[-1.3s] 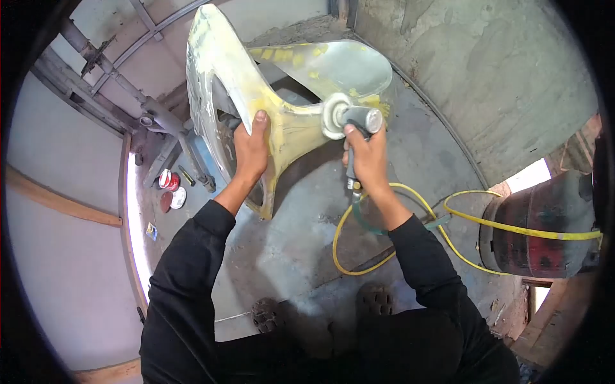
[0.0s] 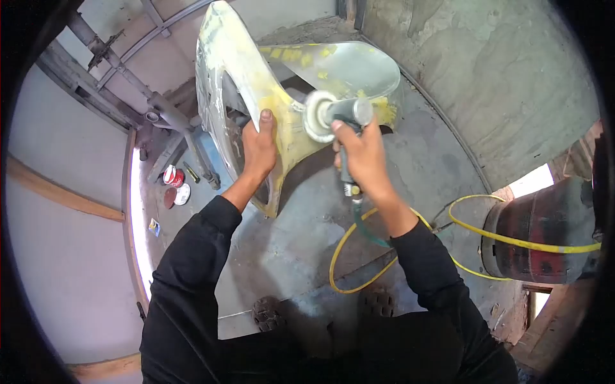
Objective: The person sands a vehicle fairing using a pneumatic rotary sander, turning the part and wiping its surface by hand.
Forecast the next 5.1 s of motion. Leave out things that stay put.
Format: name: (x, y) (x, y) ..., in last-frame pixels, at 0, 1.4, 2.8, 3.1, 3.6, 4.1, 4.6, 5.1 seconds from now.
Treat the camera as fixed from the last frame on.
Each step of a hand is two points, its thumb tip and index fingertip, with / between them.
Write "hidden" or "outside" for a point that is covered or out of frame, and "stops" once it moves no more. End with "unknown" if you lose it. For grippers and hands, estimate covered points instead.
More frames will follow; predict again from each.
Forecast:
pneumatic rotary sander: (338, 115) (332, 104) (334, 105) (352, 110) (328, 106) (335, 108) (345, 111) (351, 112)
right hand: (332, 123)/(344, 111) (326, 112)/(346, 99) (327, 116)/(345, 105) (346, 119)/(360, 109) (322, 116)/(340, 103) (328, 117)/(344, 105) (337, 119)/(348, 108) (343, 120)/(352, 111)

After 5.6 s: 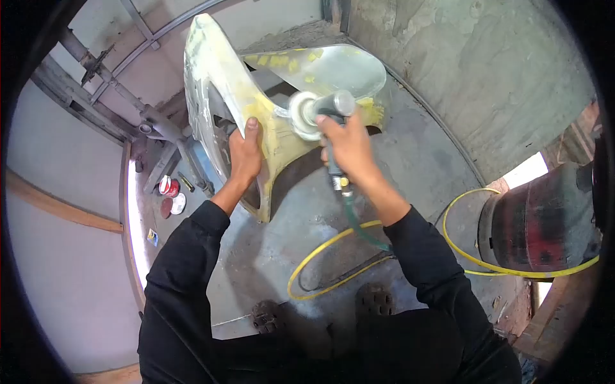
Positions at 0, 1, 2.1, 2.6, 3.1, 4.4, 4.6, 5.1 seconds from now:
white vehicle fairing with yellow filler patches: (281, 130) (294, 122) (307, 131) (316, 130) (321, 128) (314, 129) (317, 129) (312, 129)
pneumatic rotary sander: (324, 111) (357, 110) (360, 122) (369, 118) (374, 118) (358, 119) (362, 120) (352, 119)
left hand: (254, 115)/(260, 123) (246, 106)/(259, 116) (295, 111)/(234, 107) (304, 131)/(301, 95) (307, 147)/(303, 112) stops
right hand: (316, 119)/(328, 109) (353, 117)/(360, 108) (354, 130)/(363, 119) (363, 123)/(372, 117) (369, 123)/(378, 116) (353, 128)/(366, 116) (356, 128)/(368, 118) (347, 131)/(361, 122)

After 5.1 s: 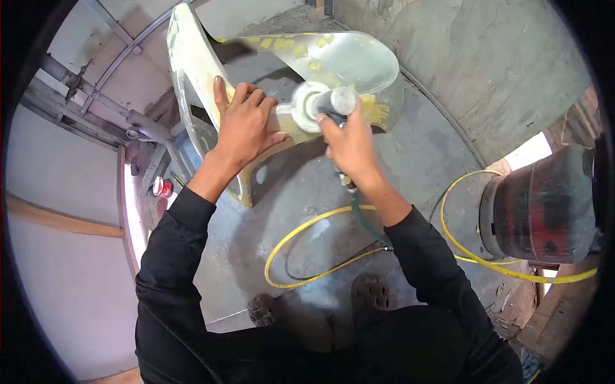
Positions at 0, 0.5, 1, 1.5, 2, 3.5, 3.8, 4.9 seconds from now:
white vehicle fairing with yellow filler patches: (285, 119) (281, 119) (280, 119) (289, 118) (295, 117) (285, 117) (301, 117) (269, 140)
pneumatic rotary sander: (326, 105) (318, 104) (319, 106) (335, 108) (348, 106) (323, 110) (372, 109) (331, 106)
left hand: (283, 139)/(275, 102) (282, 139)/(275, 102) (282, 139)/(275, 103) (282, 138)/(275, 103) (282, 138)/(274, 103) (280, 140)/(275, 101) (279, 141)/(275, 102) (241, 161)/(229, 126)
right hand: (319, 118)/(337, 107) (314, 117)/(331, 102) (317, 118)/(332, 102) (331, 116)/(346, 104) (339, 111)/(351, 100) (321, 121)/(339, 106) (365, 115)/(376, 110) (324, 103)/(331, 104)

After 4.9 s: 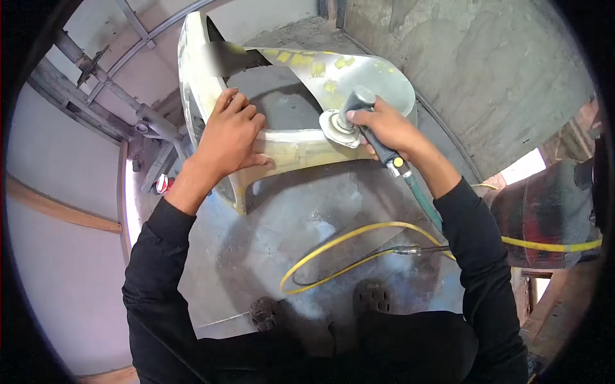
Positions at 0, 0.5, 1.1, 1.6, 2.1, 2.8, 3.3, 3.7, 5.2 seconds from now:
pneumatic rotary sander: (353, 117) (345, 114) (318, 110) (324, 112) (337, 112) (341, 117) (327, 119) (318, 98) (340, 108)
left hand: (264, 162)/(255, 127) (263, 161)/(253, 128) (263, 162)/(255, 127) (264, 166)/(255, 127) (263, 162)/(254, 129) (263, 160)/(254, 127) (262, 161)/(254, 129) (263, 161)/(263, 128) (282, 165)/(268, 139)
right hand: (348, 114)/(351, 115) (343, 112)/(348, 116) (317, 111)/(325, 113) (321, 112)/(330, 115) (331, 111)/(336, 118) (339, 118)/(344, 127) (323, 119)/(329, 128) (312, 91)/(316, 104) (335, 107)/(343, 119)

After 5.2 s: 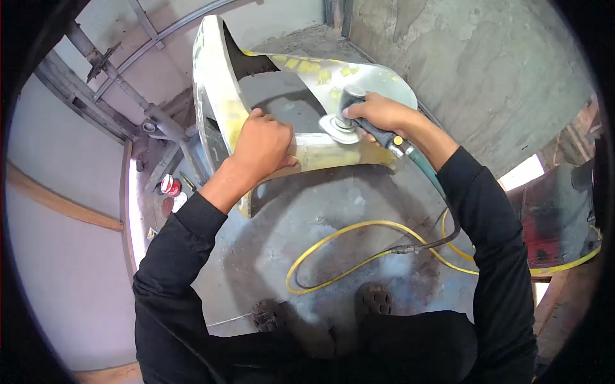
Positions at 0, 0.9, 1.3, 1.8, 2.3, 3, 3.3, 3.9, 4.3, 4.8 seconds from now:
white vehicle fairing with yellow filler patches: (307, 147) (307, 150) (310, 149) (310, 147) (305, 154) (332, 148) (333, 142) (338, 140) (312, 149) (302, 155)
pneumatic rotary sander: (349, 113) (324, 111) (334, 112) (342, 111) (329, 120) (380, 112) (387, 119) (403, 112) (379, 120) (342, 139)
left hand: (291, 167)/(278, 141) (292, 166)/(279, 140) (293, 165)/(281, 142) (294, 164)/(280, 141) (290, 166)/(280, 140) (314, 168)/(318, 133) (313, 162)/(316, 132) (304, 145)/(319, 120) (267, 116)/(286, 101) (272, 155)/(290, 120)
right hand: (344, 113)/(351, 124) (318, 113)/(328, 124) (328, 112)/(338, 126) (333, 112)/(341, 125) (327, 123)/(336, 125) (376, 108)/(378, 108) (384, 118)/(388, 116) (399, 116)/(401, 111) (376, 123)/(380, 117) (340, 146)/(345, 133)

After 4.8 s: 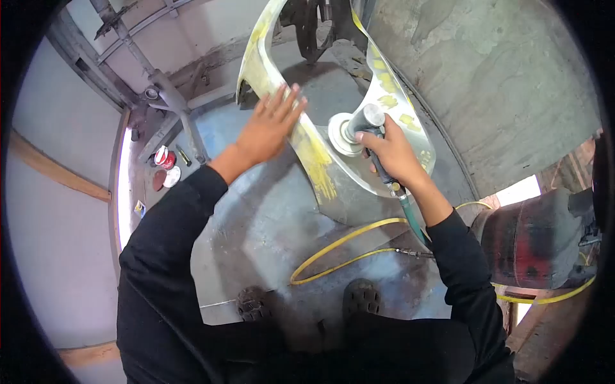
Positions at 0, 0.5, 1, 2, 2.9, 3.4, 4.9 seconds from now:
white vehicle fairing with yellow filler patches: (312, 139) (303, 138) (296, 117) (283, 123) (306, 127) (307, 128) (303, 118)
pneumatic rotary sander: (359, 128) (332, 137) (320, 142) (298, 113) (294, 89) (289, 85) (271, 65)
left hand: (280, 136)/(306, 100) (279, 147)/(303, 110) (256, 95)/(282, 65) (260, 96)/(252, 65) (273, 89)/(273, 95) (274, 91)/(273, 95) (275, 96)/(276, 98)
right hand: (357, 134)/(362, 122) (340, 155)/(342, 121) (330, 161)/(330, 125) (302, 131)/(307, 103) (294, 103)/(306, 80) (291, 100)/(301, 75) (273, 77)/(286, 56)

